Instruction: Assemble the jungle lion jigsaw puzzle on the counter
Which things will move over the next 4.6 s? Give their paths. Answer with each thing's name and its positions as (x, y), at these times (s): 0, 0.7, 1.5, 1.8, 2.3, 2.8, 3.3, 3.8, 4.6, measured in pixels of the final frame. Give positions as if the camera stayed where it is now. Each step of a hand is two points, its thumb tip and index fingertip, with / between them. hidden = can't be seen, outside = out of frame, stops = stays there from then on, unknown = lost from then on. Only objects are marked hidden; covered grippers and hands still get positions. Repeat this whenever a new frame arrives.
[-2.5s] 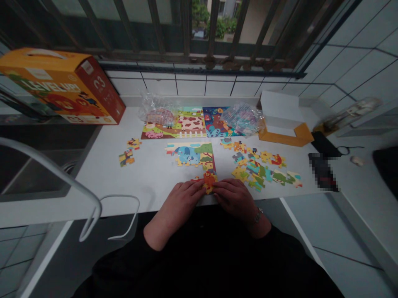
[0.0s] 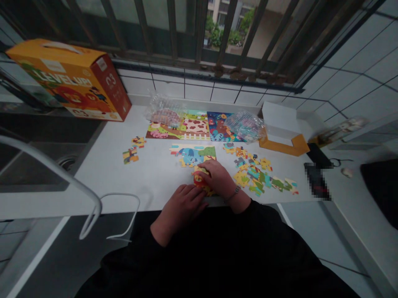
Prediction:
left hand: (205, 203)/(206, 195) (205, 199)/(204, 182) (204, 198)/(204, 180) (204, 197)/(203, 181) (204, 198)/(203, 183) (203, 198)/(205, 185) (205, 196)/(202, 174) (206, 197)/(203, 175) (189, 188)/(186, 179)
right hand: (199, 172)/(197, 168) (201, 176)/(202, 174) (204, 182)/(202, 177) (206, 181)/(203, 179) (205, 183)/(202, 181) (204, 184)/(201, 183) (204, 184)/(199, 175) (228, 174)/(222, 168) (275, 162)/(275, 166)

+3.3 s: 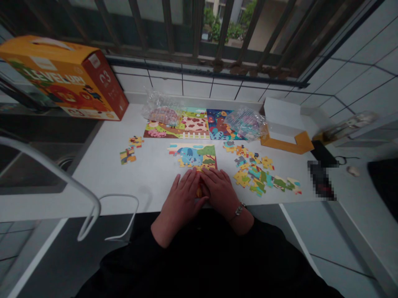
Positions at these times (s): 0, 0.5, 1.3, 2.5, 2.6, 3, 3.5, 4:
yellow ground puzzle piece: (267, 163) (267, 163) (273, 162) (189, 174) (189, 175) (189, 174) (189, 174) (186, 176)
left hand: (204, 196)/(201, 175) (206, 198)/(202, 175) (188, 188)/(185, 179) (184, 185)/(189, 181) (184, 184)/(189, 180) (186, 184)/(192, 180) (187, 185)/(191, 181) (139, 168)/(138, 160)
right hand: (203, 184)/(197, 175) (227, 174)/(222, 168) (277, 161)/(277, 165) (191, 185)/(191, 180) stops

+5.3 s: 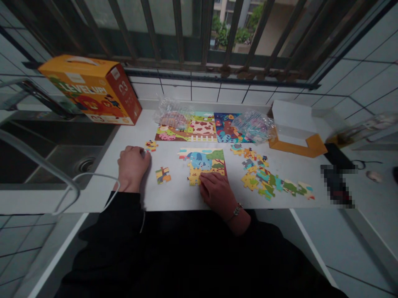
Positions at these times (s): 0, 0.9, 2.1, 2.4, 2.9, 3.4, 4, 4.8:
monkey head puzzle piece: (152, 147) (157, 148) (157, 155) (165, 155) (183, 163) (185, 167) stops
left hand: (148, 154)/(144, 153) (148, 154)/(144, 151) (158, 159)/(153, 154) (161, 163)/(164, 153) (179, 172)/(188, 167) (181, 170)/(191, 165) (171, 170)/(175, 159) (158, 173)/(160, 167)
right hand: (202, 185)/(197, 179) (202, 185)/(197, 180) (202, 185)/(197, 179) (202, 185)/(197, 179) (202, 185)/(197, 179) (202, 185)/(197, 179) (202, 186)/(197, 179) (219, 175)/(215, 170)

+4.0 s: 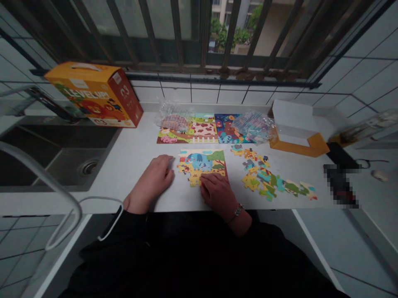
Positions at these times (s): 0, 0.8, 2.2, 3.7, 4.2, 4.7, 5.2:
yellow giraffe puzzle piece: hidden (159, 171) (155, 170) (155, 170) (159, 169) (170, 169) (178, 166)
monkey body puzzle piece: (263, 161) (263, 161) (202, 180) (190, 177) stops
left hand: (172, 171)/(176, 160) (159, 174)/(160, 169) (199, 198)/(205, 182) (191, 185)/(192, 175) (159, 175)/(159, 166) (172, 173)/(174, 165) (179, 169)/(181, 164)
right hand: (202, 186)/(197, 180) (219, 176)/(215, 171) (202, 186)/(204, 179) (209, 194)/(206, 187) stops

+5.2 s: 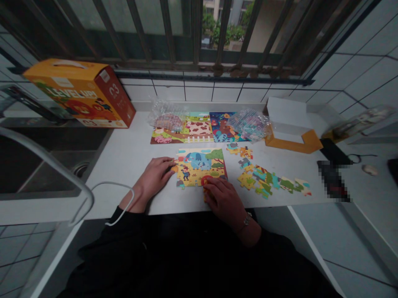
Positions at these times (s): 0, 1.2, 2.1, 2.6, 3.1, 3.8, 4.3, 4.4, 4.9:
yellow giraffe puzzle piece: (172, 167) (150, 163) stops
orange and yellow puzzle piece: (246, 153) (248, 152) (202, 160) (170, 166) (170, 168) (174, 167) stops
left hand: (174, 170)/(176, 165) (184, 182)/(189, 177) (197, 178)/(200, 174) (171, 172)/(174, 168) (171, 172)/(174, 164) (176, 170)/(179, 164) (176, 172)/(178, 172) stops
right hand: (207, 194)/(203, 187) (246, 156)/(256, 147) (209, 193)/(204, 183) (210, 196)/(204, 186) (210, 196)/(204, 187) (210, 195)/(205, 187) (210, 196)/(205, 188) (210, 196)/(204, 187) (214, 196)/(207, 189)

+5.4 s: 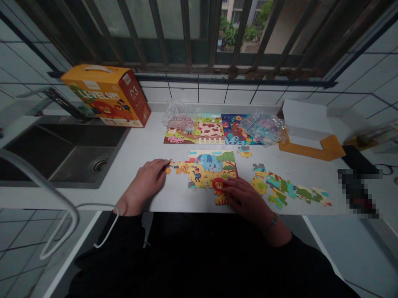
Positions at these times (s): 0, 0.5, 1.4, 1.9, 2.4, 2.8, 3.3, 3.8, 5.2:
yellow giraffe puzzle piece: (167, 166) (168, 166) (173, 166) (177, 164) stops
blue and grey pond puzzle piece: (259, 167) (259, 167) (259, 167) (259, 167) (259, 165) (256, 167) (253, 161) (224, 173) (216, 178)
left hand: (163, 173)/(169, 163) (167, 172)/(172, 159) (176, 173)/(178, 169) (184, 176)/(185, 167) (185, 175)/(185, 167) (185, 175)/(185, 170) (185, 175)/(186, 170) (186, 176)/(187, 171) (215, 183)/(218, 169)
right hand: (228, 197)/(220, 192) (228, 197)/(221, 192) (228, 197)/(221, 192) (246, 190)/(241, 185) (258, 170)/(262, 163) (253, 170)/(261, 168) (255, 166)/(256, 161) (246, 163)/(240, 161) (250, 152)/(252, 148)

